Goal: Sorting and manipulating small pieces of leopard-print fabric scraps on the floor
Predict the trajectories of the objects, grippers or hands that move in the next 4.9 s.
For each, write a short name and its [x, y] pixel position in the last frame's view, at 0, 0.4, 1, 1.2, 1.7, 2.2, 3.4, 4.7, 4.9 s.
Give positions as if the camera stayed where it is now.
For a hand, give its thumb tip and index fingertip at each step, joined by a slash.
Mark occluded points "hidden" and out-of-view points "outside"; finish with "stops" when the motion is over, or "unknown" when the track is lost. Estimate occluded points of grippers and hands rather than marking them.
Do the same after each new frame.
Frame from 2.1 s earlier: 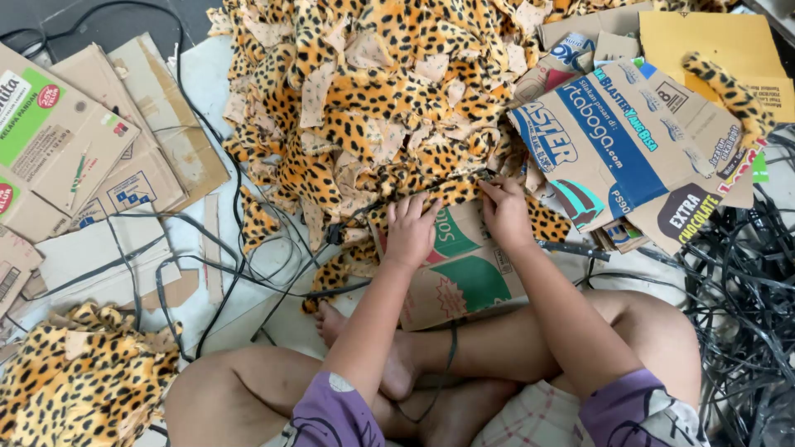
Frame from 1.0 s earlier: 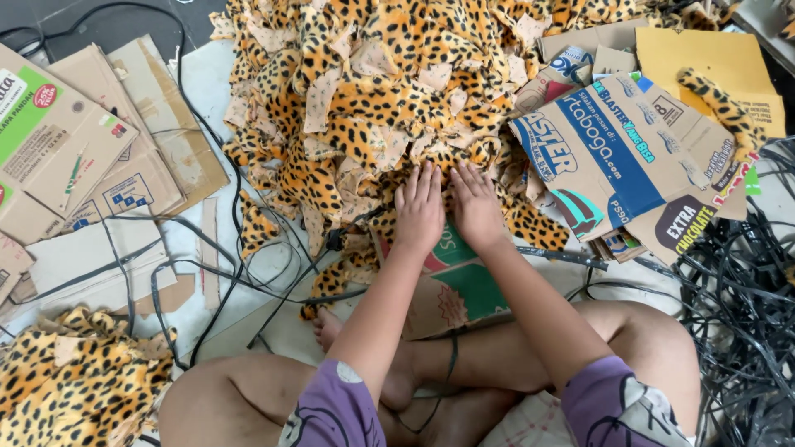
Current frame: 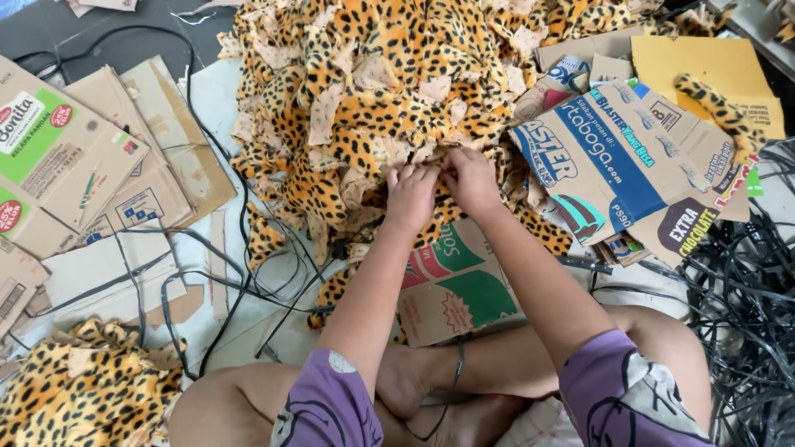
leopard-print fabric scrap: [435, 159] [436, 159] [458, 225] [448, 268] [426, 266] [475, 229] [459, 223] hidden hidden
left hand: [433, 185]/[437, 171] [435, 191]/[436, 165] [438, 223]/[432, 218] [427, 267]/[422, 260] [405, 278]/[407, 260] [455, 238]/[454, 224] [452, 247]/[449, 214] [437, 169]/[435, 162] [434, 167]/[436, 158]
right hand: [445, 177]/[448, 167] [443, 181]/[447, 171] [475, 222]/[473, 208] [467, 264]/[465, 249] [443, 256]/[437, 251] [500, 220]/[497, 214] [454, 241]/[457, 210] [454, 167]/[456, 162] [450, 170]/[467, 157]

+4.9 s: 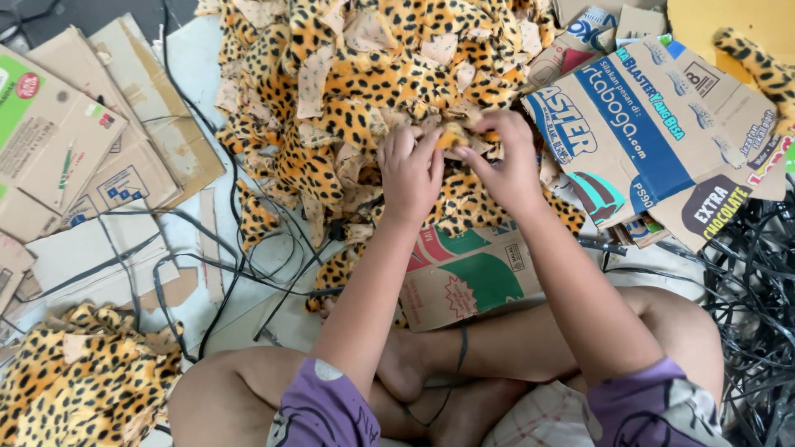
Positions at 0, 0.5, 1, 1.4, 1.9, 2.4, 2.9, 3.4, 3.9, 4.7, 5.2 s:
leopard-print fabric scrap: [455, 137] [453, 268] [432, 255] [433, 262] [423, 245] [428, 247] [443, 237] hidden hidden hidden hidden
left hand: [437, 142]/[439, 132] [427, 273]/[443, 251] [391, 269]/[407, 268] [421, 285]/[412, 276] [407, 256]/[394, 252] [407, 251]/[380, 235] [448, 255]/[435, 221] [448, 255]/[446, 224] [444, 249]/[439, 214] [446, 206]/[436, 165] [386, 103]/[380, 69]
right hand: [456, 145]/[475, 131] [485, 226]/[444, 230] [456, 250]/[451, 230] [464, 253]/[457, 242] [450, 233]/[446, 225] [461, 226]/[460, 219] [449, 232]/[454, 200] [445, 238]/[450, 203] [446, 236]/[451, 201] [452, 189]/[462, 156] [414, 97]/[409, 69]

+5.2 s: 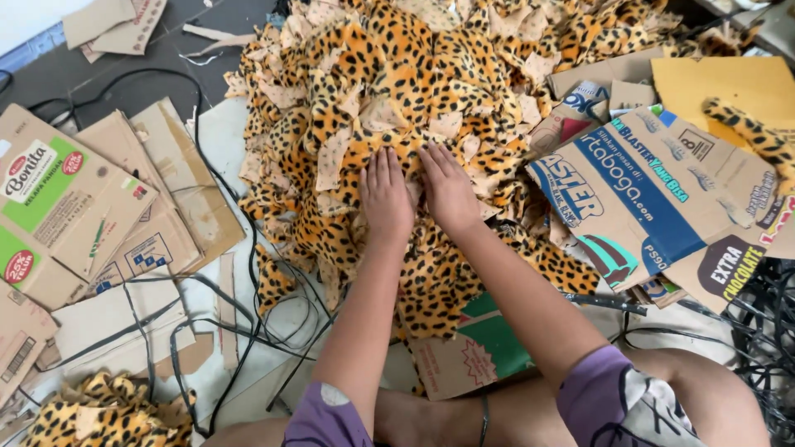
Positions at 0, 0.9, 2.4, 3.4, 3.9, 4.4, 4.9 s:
leopard-print fabric scrap: [407, 151] [479, 247] [488, 314] [495, 320] [487, 323] [480, 325] [480, 325]
left hand: [398, 178]/[392, 149] [464, 260]/[451, 245] [452, 328]/[442, 315] [449, 324]/[457, 301] [456, 337]/[441, 340] [451, 330]/[438, 306] [467, 319]/[446, 286]
right hand: [423, 172]/[418, 149] [500, 247]/[482, 227] [530, 300]/[526, 294] [527, 286]/[536, 273] [528, 307]/[533, 298] [519, 294]/[520, 280] [471, 314]/[472, 272]

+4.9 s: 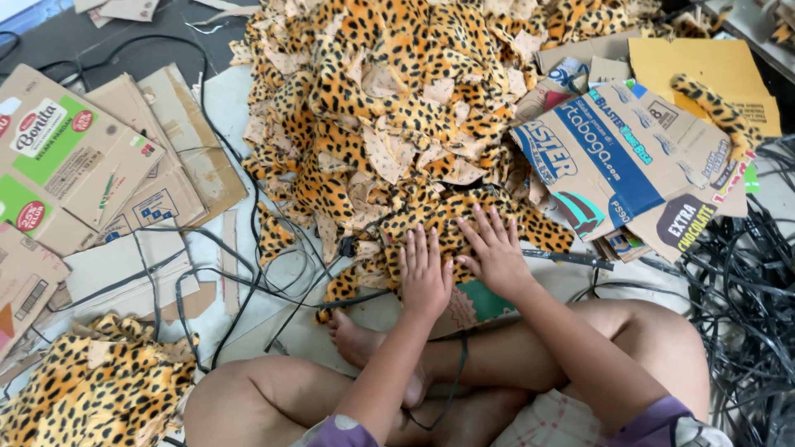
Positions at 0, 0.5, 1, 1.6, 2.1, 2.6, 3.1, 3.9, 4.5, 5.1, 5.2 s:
leopard-print fabric scrap: hidden hidden [421, 123] [459, 174] [448, 273] [448, 284] [440, 294] [435, 298] [444, 290] hidden hidden
left hand: [451, 259]/[433, 230] [443, 218]/[428, 189] [404, 138]/[407, 110] [432, 184]/[443, 135] [444, 284]/[452, 240] [413, 291]/[436, 270] [433, 304]/[422, 279] [411, 306]/[400, 298] [436, 288]/[434, 261] [435, 287]/[431, 257] [436, 283]/[430, 251]
right hand: [455, 257]/[458, 219] [446, 214]/[440, 184] [438, 135]/[431, 110] [470, 169]/[469, 143] [458, 272]/[452, 262] [459, 285]/[465, 266] [448, 301]/[440, 284] [463, 301]/[467, 287] [440, 278]/[444, 250] [437, 279]/[440, 244] [438, 277]/[440, 243]

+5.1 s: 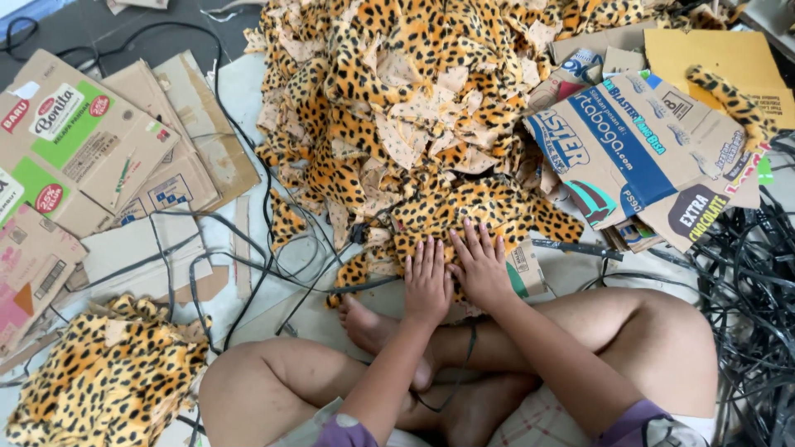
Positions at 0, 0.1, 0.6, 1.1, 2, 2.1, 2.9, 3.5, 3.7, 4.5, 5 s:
leopard-print fabric scrap: hidden hidden hidden [427, 99] [483, 216] [486, 261] [507, 281] [495, 259] [495, 259] [495, 259] hidden
left hand: [446, 272]/[442, 242] [447, 268]/[442, 237] [426, 150]/[428, 121] [423, 114]/[421, 114] [465, 209]/[461, 199] [476, 254]/[467, 237] [481, 284]/[484, 269] [493, 279]/[491, 246] [479, 261]/[471, 232] [471, 251]/[465, 223] [464, 210]/[459, 184]
right hand: [447, 265]/[450, 231] [448, 263]/[451, 230] [440, 166]/[435, 139] [430, 137]/[431, 107] [497, 213]/[500, 200] [499, 254]/[499, 244] [515, 273]/[517, 258] [492, 264]/[492, 233] [486, 261]/[486, 228] [478, 253]/[478, 224] [472, 203]/[469, 183]

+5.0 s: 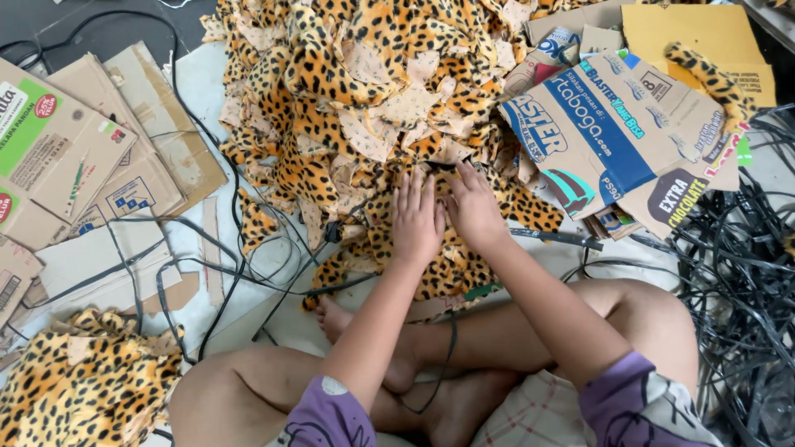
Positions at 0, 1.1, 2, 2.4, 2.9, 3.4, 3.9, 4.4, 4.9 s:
leopard-print fabric scrap: hidden [474, 227] [490, 244] [492, 238] [495, 219] [489, 233] [489, 237] [490, 240] [470, 238]
left hand: [439, 204]/[433, 176] [453, 223]/[447, 215] [497, 283]/[496, 253] [483, 263]/[476, 262] [478, 220]/[477, 214] [471, 212]/[475, 196] [472, 208]/[464, 165] [497, 259]/[490, 215] [445, 241]/[432, 208]
right hand: [448, 195]/[444, 174] [488, 227]/[500, 232] [491, 219]/[484, 212] [497, 214]/[489, 197] [520, 221]/[507, 184] [498, 277]/[498, 245] [492, 289]/[502, 260] [508, 265]/[498, 254] [442, 234]/[444, 199]

